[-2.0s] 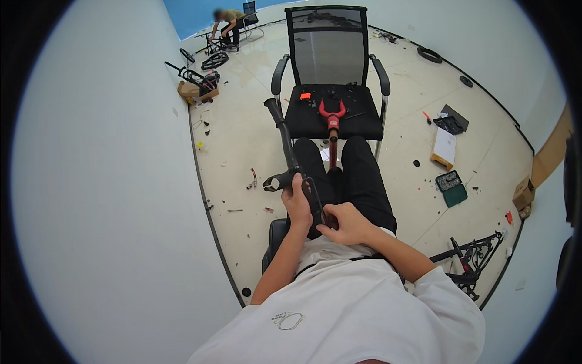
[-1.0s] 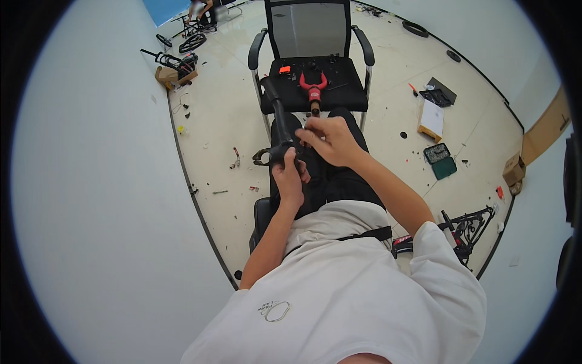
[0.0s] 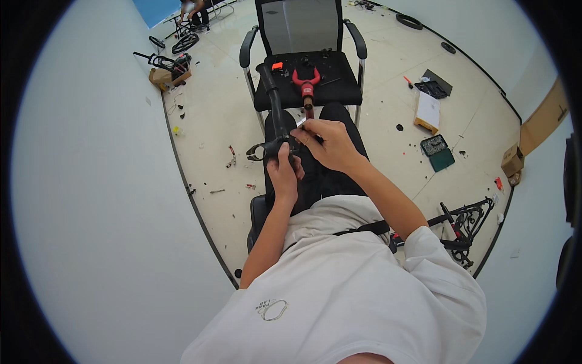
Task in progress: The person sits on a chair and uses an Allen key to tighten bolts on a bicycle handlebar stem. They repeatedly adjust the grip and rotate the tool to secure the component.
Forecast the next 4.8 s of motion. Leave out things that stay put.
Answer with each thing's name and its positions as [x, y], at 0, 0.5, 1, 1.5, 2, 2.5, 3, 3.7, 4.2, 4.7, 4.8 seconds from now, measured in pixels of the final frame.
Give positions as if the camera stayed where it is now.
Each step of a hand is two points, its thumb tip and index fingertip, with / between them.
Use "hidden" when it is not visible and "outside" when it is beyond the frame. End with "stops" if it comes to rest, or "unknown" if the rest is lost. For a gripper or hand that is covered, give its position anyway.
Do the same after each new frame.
black bicycle handlebar with stem: [282, 141] [287, 143] [290, 144] [285, 142] [276, 142] [281, 144] [282, 144] [276, 148] [275, 146] [294, 144] [294, 145]
Allen key: [296, 133] [298, 140] [302, 148] [302, 148] [312, 145] [300, 126] [298, 132] [306, 167] [300, 169] [308, 153] [309, 154]
left hand: [284, 144]/[292, 159] [289, 146]/[297, 157] [291, 148]/[300, 161] [286, 147]/[295, 155] [272, 146]/[289, 149] [273, 147]/[295, 152] [277, 148]/[299, 155] [271, 151]/[292, 155] [272, 150]/[288, 157] [291, 153]/[302, 161] [293, 153]/[302, 160]
right hand: [296, 135]/[302, 135] [305, 136]/[311, 134] [310, 151]/[317, 143] [308, 155]/[306, 147] [318, 147]/[316, 143] [304, 145]/[302, 140] [303, 144]/[301, 139] [312, 162]/[310, 173] [303, 189]/[309, 180] [311, 155]/[309, 154] [314, 152]/[314, 148]

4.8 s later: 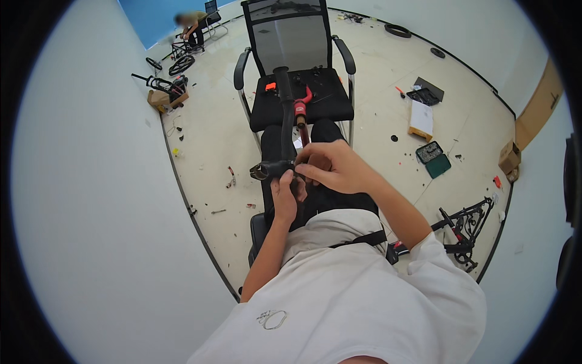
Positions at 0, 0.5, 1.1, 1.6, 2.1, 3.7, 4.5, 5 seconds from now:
black bicycle handlebar with stem: [287, 165] [289, 170] [279, 173] [289, 167] [286, 169] [277, 166] [293, 166] [288, 166]
Allen key: [299, 173] hidden hidden hidden [295, 151] hidden hidden hidden
right hand: [303, 171]/[304, 167] [254, 321]/[239, 309] [208, 327]/[191, 313] [325, 170]/[323, 160] [300, 143]/[300, 137] [309, 208]/[309, 201] [314, 197]/[313, 199] [316, 183]/[297, 159]

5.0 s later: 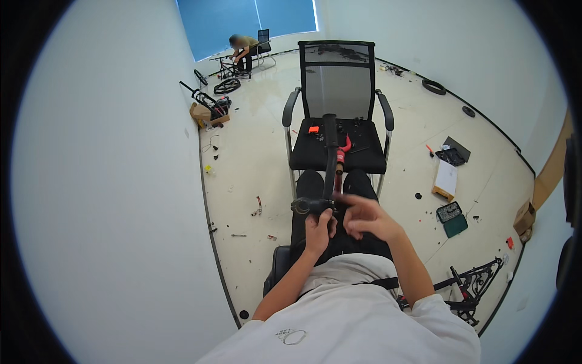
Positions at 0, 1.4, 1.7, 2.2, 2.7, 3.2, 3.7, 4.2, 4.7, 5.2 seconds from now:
black bicycle handlebar with stem: [326, 205] [331, 205] [312, 204] [325, 208] [318, 208] [314, 204] [317, 203] [326, 210] [334, 216] [308, 207]
Allen key: hidden [341, 204] [328, 224] [340, 207] [331, 230] [329, 226] [329, 216] [338, 203] [345, 213] [320, 208]
left hand: [328, 208]/[333, 216] [329, 213]/[337, 215] [311, 208]/[321, 211] [324, 211]/[333, 214] [318, 211]/[326, 213] [314, 206]/[321, 209] [317, 208]/[324, 212] [327, 215]/[335, 218] [331, 225]/[338, 219] [310, 208]/[312, 205]
right hand: [351, 224]/[338, 201] [346, 202]/[345, 206] [334, 242]/[337, 251] [347, 208]/[338, 190] [334, 249]/[341, 248] [326, 248]/[336, 249] [330, 232]/[332, 221] [338, 186]/[336, 189] [349, 209]/[345, 199] [326, 215]/[328, 199]

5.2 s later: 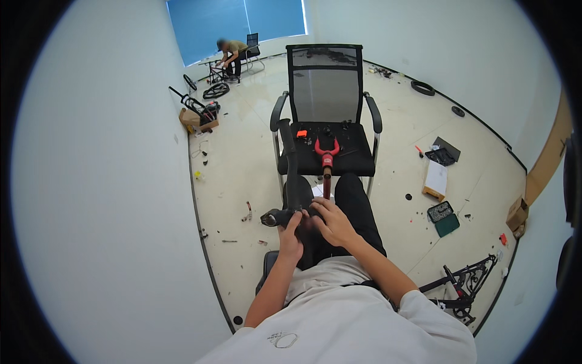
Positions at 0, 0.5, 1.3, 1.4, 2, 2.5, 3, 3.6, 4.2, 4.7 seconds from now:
black bicycle handlebar with stem: [295, 210] [306, 207] [301, 208] [300, 208] [301, 205] [294, 204] [305, 205] [315, 207] [310, 209] [304, 210]
Allen key: [307, 210] [316, 211] [313, 216] [313, 216] [320, 222] [309, 218] [319, 209] [326, 197] stops
left hand: [297, 211]/[299, 208] [307, 205]/[314, 213] [297, 208]/[311, 217] [295, 208]/[310, 216] [302, 203]/[310, 214] [292, 201]/[303, 213] [309, 206]/[314, 214] [319, 210]/[324, 215] [309, 211]/[317, 216] [293, 213]/[312, 215]
right hand: [313, 217]/[315, 202] [320, 218]/[318, 208] [319, 217]/[315, 242] [319, 216]/[315, 242] [328, 227]/[326, 233] [319, 245]/[314, 228] [323, 204]/[324, 207] [327, 178]/[324, 194] [328, 180]/[326, 195] [334, 184]/[327, 198]

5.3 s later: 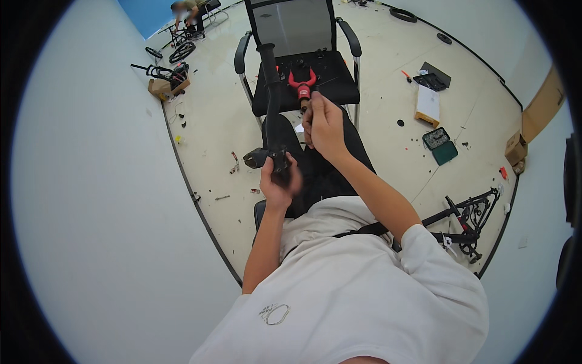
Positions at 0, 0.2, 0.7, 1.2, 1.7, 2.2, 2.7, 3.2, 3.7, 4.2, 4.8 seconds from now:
black bicycle handlebar with stem: [276, 155] [283, 152] [286, 154] [296, 153] [285, 155] [274, 157] [267, 155] [282, 154] [281, 149] [275, 149] [284, 148]
Allen key: [305, 127] [296, 134] [297, 135] [302, 135] [306, 136] [299, 158] [285, 154] [299, 162] [303, 166] [292, 159] [298, 140]
left hand: [265, 159]/[287, 157] [270, 158]/[296, 161] [276, 159]/[302, 162] [285, 156]/[307, 161] [278, 160]/[299, 162] [264, 160]/[289, 160] [263, 157]/[279, 157] [286, 155]/[292, 161] [289, 151]/[293, 159] [274, 148]/[284, 157] [293, 151]/[299, 162]
right hand: [316, 97]/[310, 117] [302, 101]/[298, 120] [302, 104]/[301, 120] [312, 104]/[309, 123] [310, 117]/[309, 118] [310, 163]/[312, 168] [299, 169]/[299, 172] [297, 176]/[309, 180] [307, 188]/[320, 185] [304, 184]/[299, 168] [307, 125]/[304, 126]

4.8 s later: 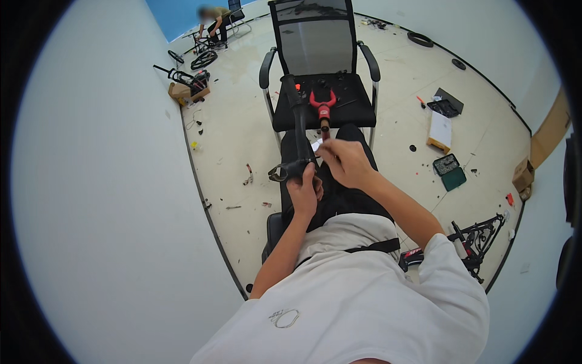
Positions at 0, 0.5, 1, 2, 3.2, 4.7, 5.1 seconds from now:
black bicycle handlebar with stem: [305, 163] [341, 185] [319, 176] [310, 175] [335, 11] outside outside
left hand: [313, 167]/[318, 178] [346, 195]/[342, 190] [326, 182]/[326, 183] [311, 181]/[320, 185] [338, 6]/[342, 19] outside outside
right hand: [329, 143]/[326, 144] [355, 152]/[353, 163] [367, 159]/[363, 169] [372, 169]/[369, 178] [447, 204]/[443, 212] [470, 84]/[469, 86] [447, 75]/[447, 77]

